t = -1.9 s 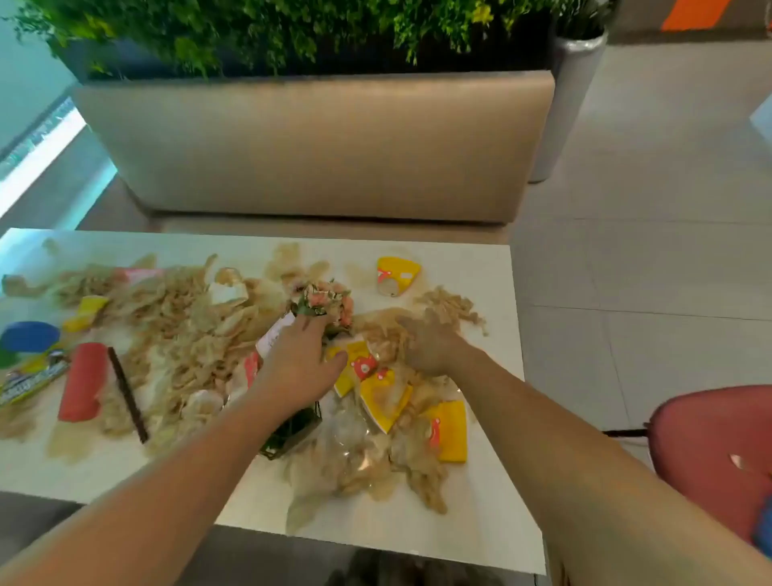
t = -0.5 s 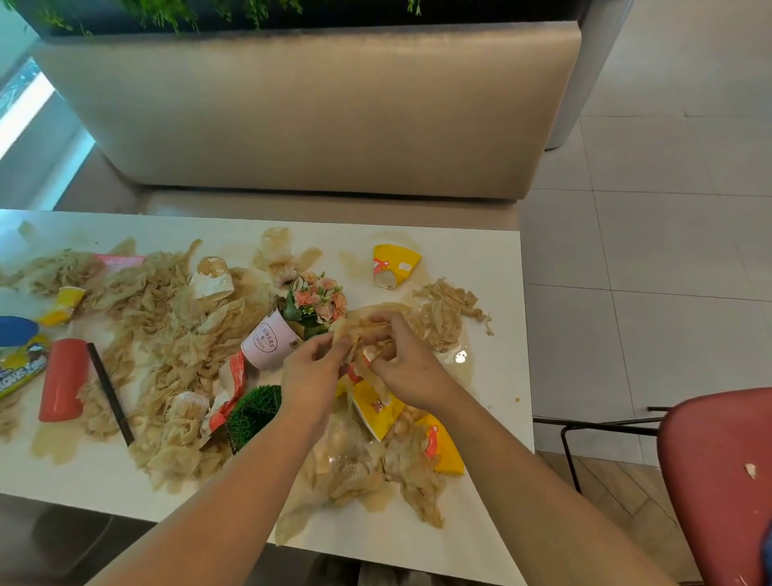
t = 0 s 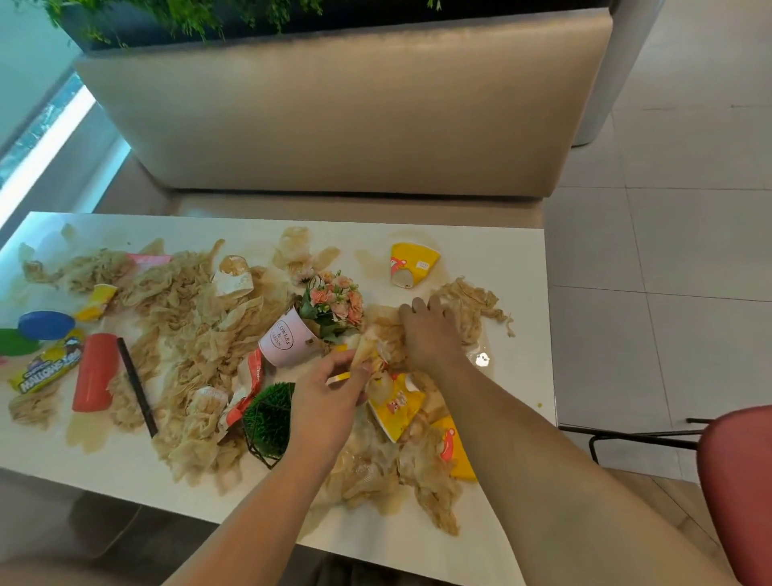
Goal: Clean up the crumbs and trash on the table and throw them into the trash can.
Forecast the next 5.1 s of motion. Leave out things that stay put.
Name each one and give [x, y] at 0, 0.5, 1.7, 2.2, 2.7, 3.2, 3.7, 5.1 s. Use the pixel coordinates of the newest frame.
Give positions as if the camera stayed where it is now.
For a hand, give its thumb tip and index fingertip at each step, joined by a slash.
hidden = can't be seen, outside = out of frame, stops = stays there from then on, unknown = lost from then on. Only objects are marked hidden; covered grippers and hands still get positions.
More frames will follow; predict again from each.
small torn brown tissue: [363, 355] [366, 324] [30, 328] outside outside outside outside hidden
crumpled brown tissue: [388, 326] [385, 279] [106, 289] outside outside outside outside [26, 517]
left hand: [364, 362]/[365, 354] [369, 326]/[365, 319] [13, 327]/[33, 322] outside outside outside outside [7, 537]/[10, 538]
right hand: [413, 342]/[405, 313] [425, 286]/[407, 284] [140, 299]/[132, 292] [25, 331]/[14, 328] outside outside outside [46, 501]/[32, 498]

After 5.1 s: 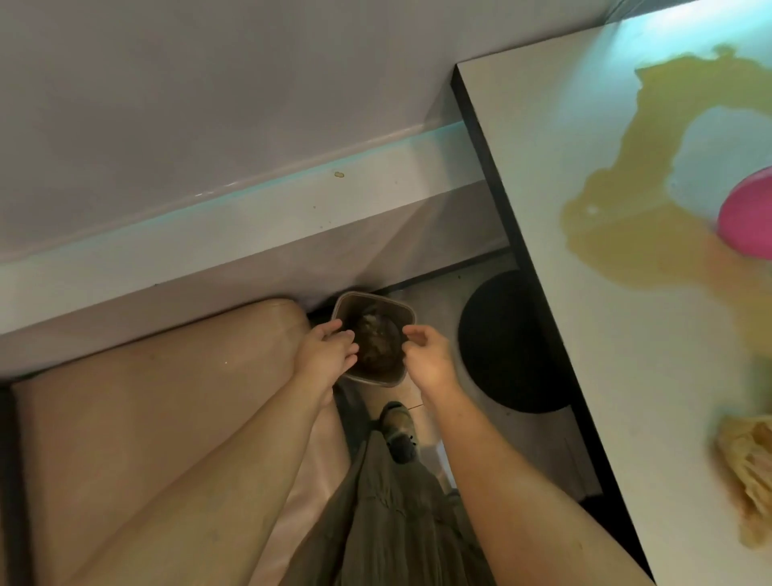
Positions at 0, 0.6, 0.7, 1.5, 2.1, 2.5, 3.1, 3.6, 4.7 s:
left hand: [349, 334]/[340, 322] [382, 327]/[387, 304] [414, 311]/[422, 284] outside outside outside outside outside outside
right hand: [405, 345]/[402, 326] [469, 313]/[454, 292] [518, 302]/[506, 273] outside outside outside unknown

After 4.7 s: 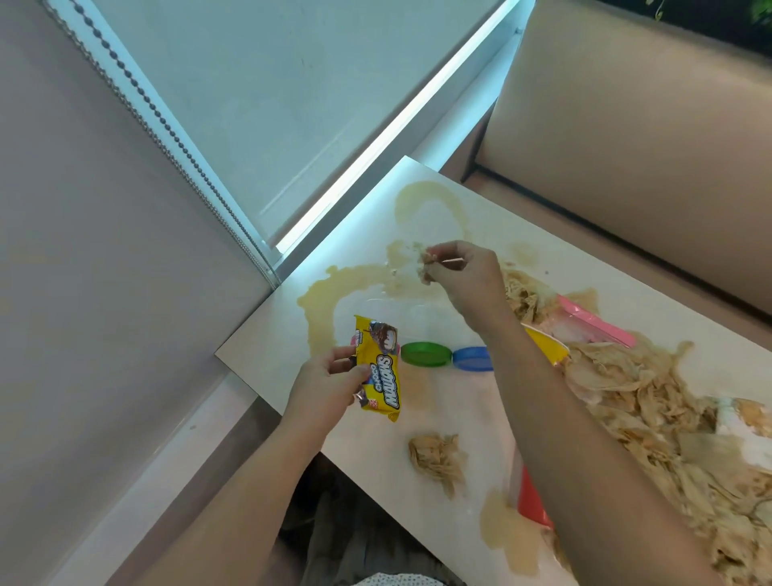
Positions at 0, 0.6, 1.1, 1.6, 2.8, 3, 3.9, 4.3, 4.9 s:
yellow Choco Mallows wrapper: [378, 367] [371, 371] [390, 373] [394, 372] [406, 388] [409, 408] [309, 466] [264, 506] [286, 508]
twisted brown tissue scrap: [426, 265] [366, 350] [385, 361] [392, 359] [407, 384] [412, 409] [300, 475] [244, 517] [271, 503]
shredded brown tissue clump: [523, 294] [523, 294] [493, 280] [494, 286] [583, 287] [558, 337] [372, 466] [273, 505] [293, 481]
left hand: [367, 367]/[364, 350] [362, 371]/[371, 361] [380, 373]/[382, 358] [388, 367]/[393, 353] [409, 414]/[411, 394] [409, 442]/[413, 421] [294, 518]/[290, 494] [238, 547]/[239, 528] [262, 522]/[255, 517]
right hand: [428, 267]/[427, 256] [378, 384]/[364, 382] [512, 299]/[500, 266] [502, 309]/[482, 301] [616, 325]/[630, 292] [594, 392]/[607, 361] [381, 506]/[364, 491] [272, 531]/[254, 519] [293, 503]/[287, 478]

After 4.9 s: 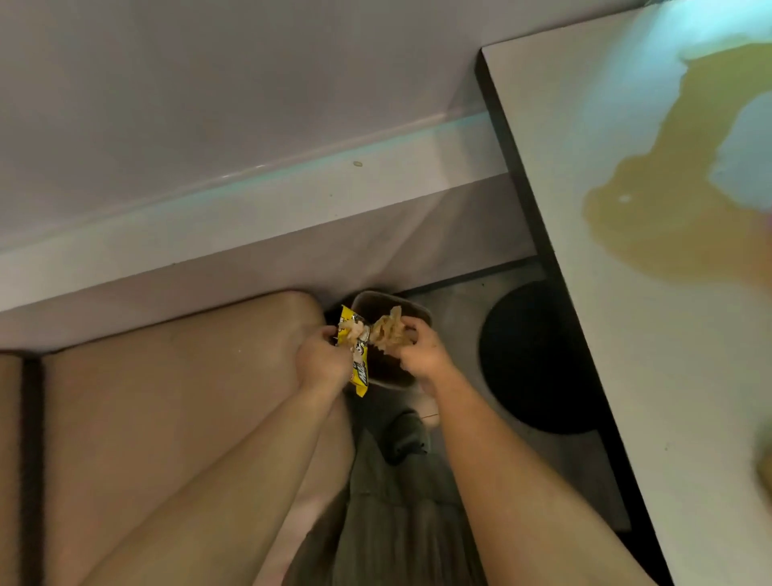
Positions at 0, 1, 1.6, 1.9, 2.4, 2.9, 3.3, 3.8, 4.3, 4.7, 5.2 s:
yellow Choco Mallows wrapper: [355, 349] [392, 352] stops
small brown tissue wad: [765, 469] [765, 469] [741, 477] [730, 481] outside outside outside outside outside outside outside
left hand: [346, 342]/[340, 332] [355, 353]/[359, 343] outside/[683, 559] outside unknown
right hand: [389, 352]/[395, 322] [412, 366]/[401, 335] outside outside unknown

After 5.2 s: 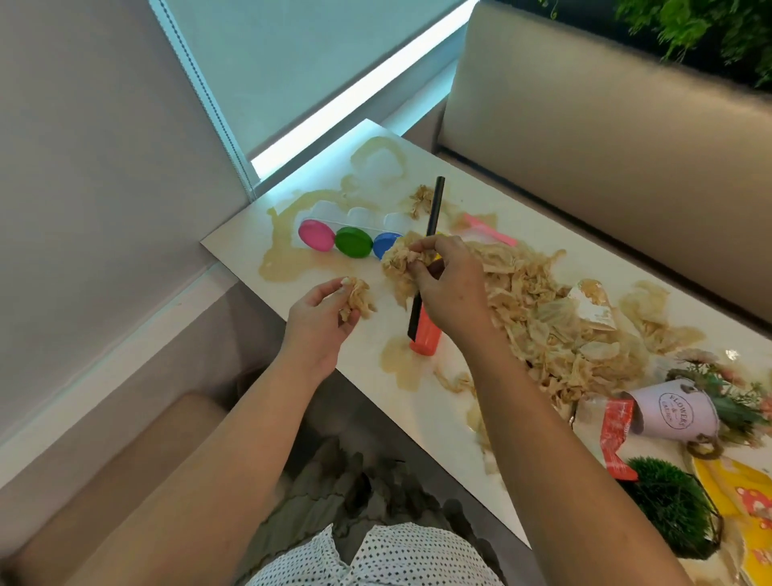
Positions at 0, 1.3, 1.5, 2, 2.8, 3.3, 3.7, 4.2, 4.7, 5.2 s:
small brown tissue wad: [356, 300] [236, 389] [243, 391] hidden hidden hidden hidden hidden hidden hidden
black straw with brown tissue: [426, 257] [258, 386] [257, 384] [264, 387] hidden hidden hidden hidden hidden hidden
red and clear wrapper with tissue: [608, 435] [608, 435] [608, 435] [608, 435] [608, 435] [608, 435] [608, 435] [608, 435] [621, 415] [602, 356]
left hand: [349, 287]/[351, 280] [224, 386]/[224, 383] [234, 390]/[235, 388] [238, 387]/[231, 392] [222, 361]/[219, 350] [356, 332]/[360, 318] [450, 385]/[453, 360] [512, 421]/[503, 392] [524, 392]/[517, 369] [547, 378]/[535, 348]
right hand: [411, 259]/[408, 248] [249, 383]/[257, 379] [251, 382]/[253, 385] [271, 374]/[277, 377] [241, 344]/[237, 345] [399, 346]/[388, 339] [528, 413]/[521, 395] [542, 429]/[548, 394] [577, 400]/[576, 402] [612, 354]/[609, 346]

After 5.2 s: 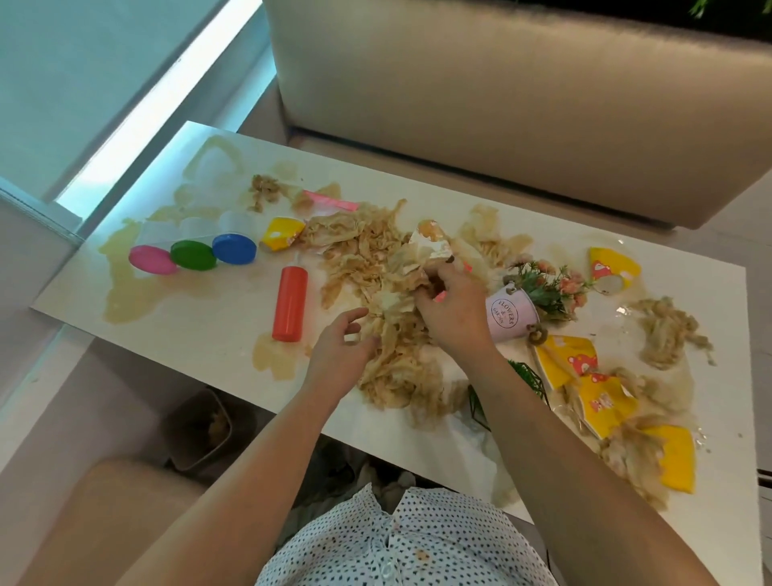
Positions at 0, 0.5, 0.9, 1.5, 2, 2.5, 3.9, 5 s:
red and clear wrapper with tissue: [422, 294] [410, 294] [420, 298] [423, 279] [401, 291] [354, 308] [271, 281] [18, 396]
large crumpled brown tissue: hidden hidden hidden hidden hidden [415, 331] [356, 249] [19, 359]
left hand: [378, 330]/[367, 305] [414, 315]/[408, 285] [440, 344]/[422, 291] [419, 313]/[406, 274] [391, 300]/[378, 282] [338, 329]/[335, 316] [258, 302]/[260, 295] [8, 414]/[8, 412]
right hand: [420, 290]/[416, 284] [409, 283]/[413, 269] [425, 286]/[426, 273] [414, 286]/[424, 283] [399, 301]/[401, 280] [400, 390]/[408, 351] [374, 258]/[362, 250] [31, 344]/[21, 346]

